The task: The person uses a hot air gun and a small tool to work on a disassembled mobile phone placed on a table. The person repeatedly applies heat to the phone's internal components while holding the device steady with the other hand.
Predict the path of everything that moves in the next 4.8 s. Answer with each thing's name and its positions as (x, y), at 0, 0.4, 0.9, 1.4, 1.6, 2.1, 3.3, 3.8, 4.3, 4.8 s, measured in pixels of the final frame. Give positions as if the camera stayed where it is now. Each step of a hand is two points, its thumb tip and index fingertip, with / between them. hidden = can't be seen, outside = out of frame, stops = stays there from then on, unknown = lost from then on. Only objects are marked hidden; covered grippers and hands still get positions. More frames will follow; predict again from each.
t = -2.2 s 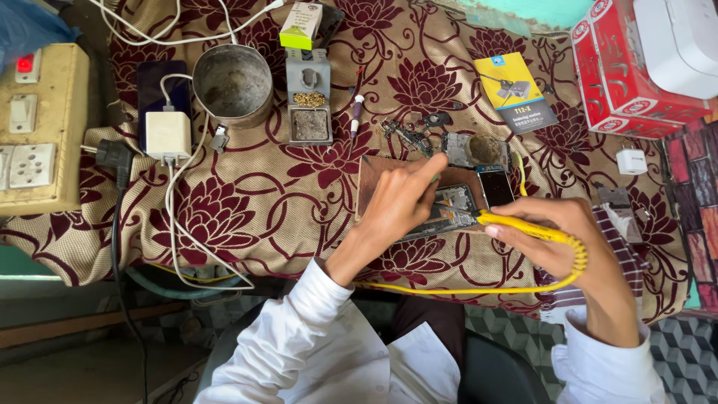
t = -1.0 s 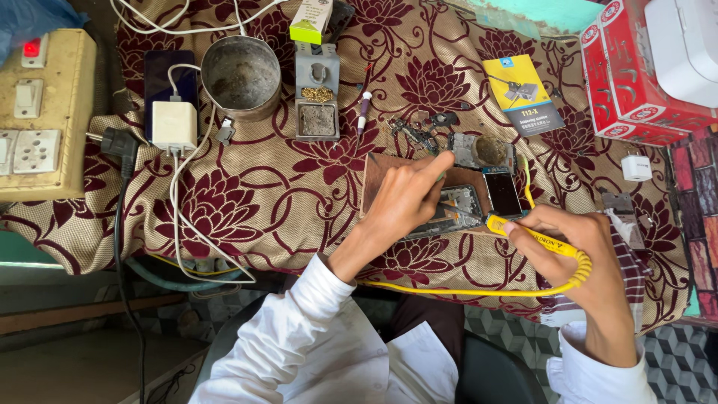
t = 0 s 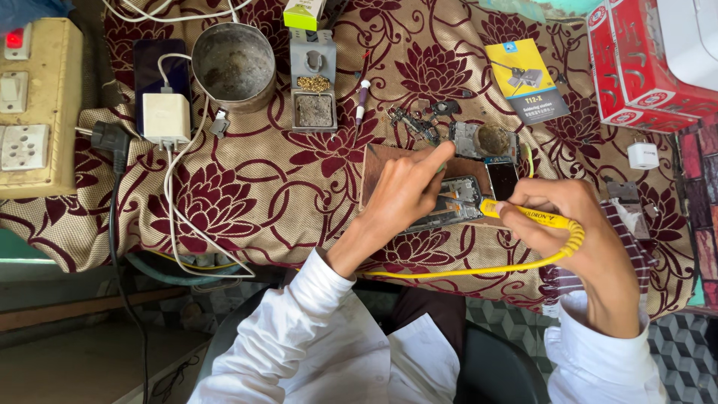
yellow soldering iron: (517, 213) (523, 204) (524, 214) (523, 214) (527, 207) (522, 217) (525, 235) (515, 236) (514, 214) (515, 228)
right hand: (506, 217)/(514, 224) (512, 198)/(519, 214) (509, 217)/(517, 226) (508, 215)/(518, 224) (516, 198)/(524, 220) (505, 219)/(508, 223) (518, 229)/(522, 233) (503, 230)/(512, 237) (501, 205)/(507, 219) (500, 223)/(511, 231)

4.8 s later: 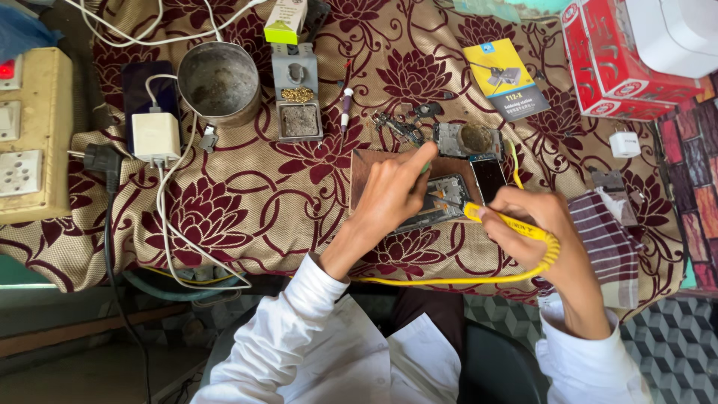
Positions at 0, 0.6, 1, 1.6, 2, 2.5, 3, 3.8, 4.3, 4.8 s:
yellow soldering iron: (499, 221) (492, 230) (496, 204) (495, 202) (494, 199) (499, 194) (504, 195) (501, 191) (523, 166) (533, 152)
right hand: (485, 217)/(496, 224) (477, 224)/(488, 228) (484, 198)/(494, 210) (476, 201)/(496, 209) (475, 199)/(491, 207) (483, 195)/(488, 204) (487, 192)/(493, 201) (482, 186)/(490, 196) (519, 160)/(514, 164) (528, 142)/(527, 152)

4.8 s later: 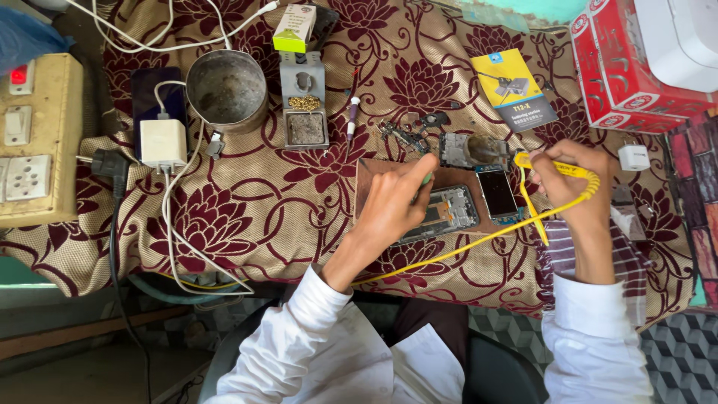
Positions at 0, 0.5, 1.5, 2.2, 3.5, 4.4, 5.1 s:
yellow soldering iron: (542, 165) (542, 168) (516, 262) (513, 267) (507, 268) (505, 268) (503, 263)
right hand: (537, 154)/(535, 164) (536, 156)/(536, 165) (510, 255)/(510, 258) (509, 256)/(508, 267) (498, 263)/(499, 266) (494, 262)/(495, 263) (492, 257)/(494, 265)

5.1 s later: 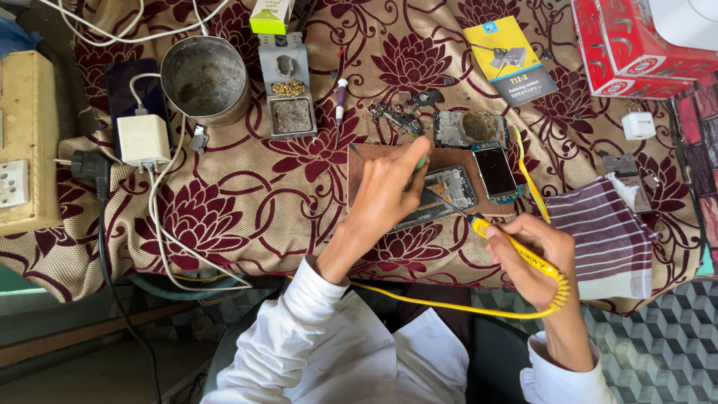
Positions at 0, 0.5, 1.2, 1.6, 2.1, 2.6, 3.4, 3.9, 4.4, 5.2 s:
yellow soldering iron: (504, 242) (495, 250) (497, 246) (492, 249) (492, 248) (490, 256) (483, 263) (456, 269) (453, 273) (477, 260)
right hand: (492, 236)/(495, 245) (484, 242)/(488, 252) (486, 236)/(492, 253) (476, 244)/(486, 247) (478, 242)/(486, 247) (478, 246)/(482, 249) (473, 251)/(480, 254) (448, 268)/(454, 266) (444, 272)/(448, 266) (467, 250)/(482, 261)

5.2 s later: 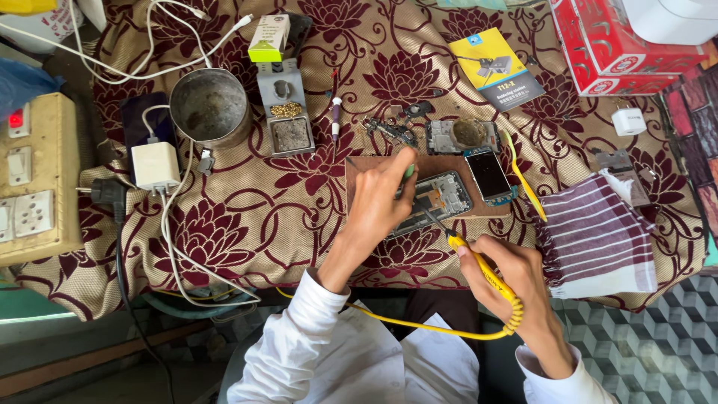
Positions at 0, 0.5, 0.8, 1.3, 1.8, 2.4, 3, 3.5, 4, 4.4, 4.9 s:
yellow soldering iron: (473, 261) (464, 257) (465, 253) (467, 249) (472, 247) (468, 248) (487, 252) (477, 254) (487, 260) (500, 259) (494, 264)
small green-handled screwdriver: (407, 174) (407, 174) (407, 173) (406, 174) (408, 174) (407, 174) (406, 174) (406, 176) (393, 171) stops
left hand: (408, 177)/(409, 167) (409, 177)/(408, 165) (409, 177)/(409, 165) (409, 177)/(408, 165) (409, 179)/(406, 167) (408, 178)/(406, 165) (409, 177)/(407, 166) (408, 178)/(408, 165) (394, 170)/(395, 164) (399, 172)/(395, 163) (402, 172)/(398, 162)
right hand: (463, 252)/(479, 262) (452, 249)/(463, 257) (452, 248)/(462, 251) (453, 242)/(467, 250) (460, 238)/(471, 245) (453, 244)/(468, 248) (479, 241)/(491, 253) (467, 244)/(477, 256) (479, 248)/(486, 257) (491, 245)/(492, 259) (485, 255)/(487, 264)

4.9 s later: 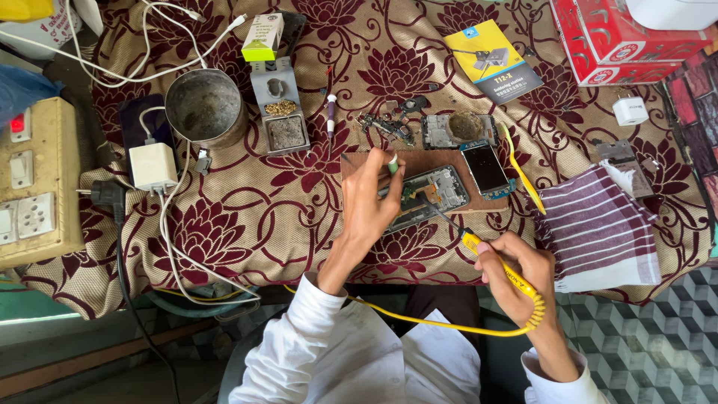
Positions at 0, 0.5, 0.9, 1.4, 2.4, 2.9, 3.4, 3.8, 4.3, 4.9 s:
yellow soldering iron: (492, 259) (486, 265) (510, 272) (502, 263) (497, 248) (495, 248) (491, 248) (498, 240) (494, 244) (510, 258)
small green-handled screwdriver: (393, 167) (404, 164) (400, 166) (410, 183) (409, 183) (422, 179) stops
left hand: (399, 168)/(394, 158) (412, 166)/(405, 156) (406, 168)/(399, 161) (418, 185)/(410, 176) (415, 185)/(409, 183) (424, 187)/(423, 177) stops
right hand: (483, 250)/(486, 259) (476, 257)/(478, 267) (504, 263)/(503, 271) (493, 254)/(495, 262) (487, 237)/(500, 255) (484, 235)/(496, 253) (475, 242)/(488, 249) (487, 230)/(491, 242) (480, 238)/(492, 245) (501, 249)/(505, 260)

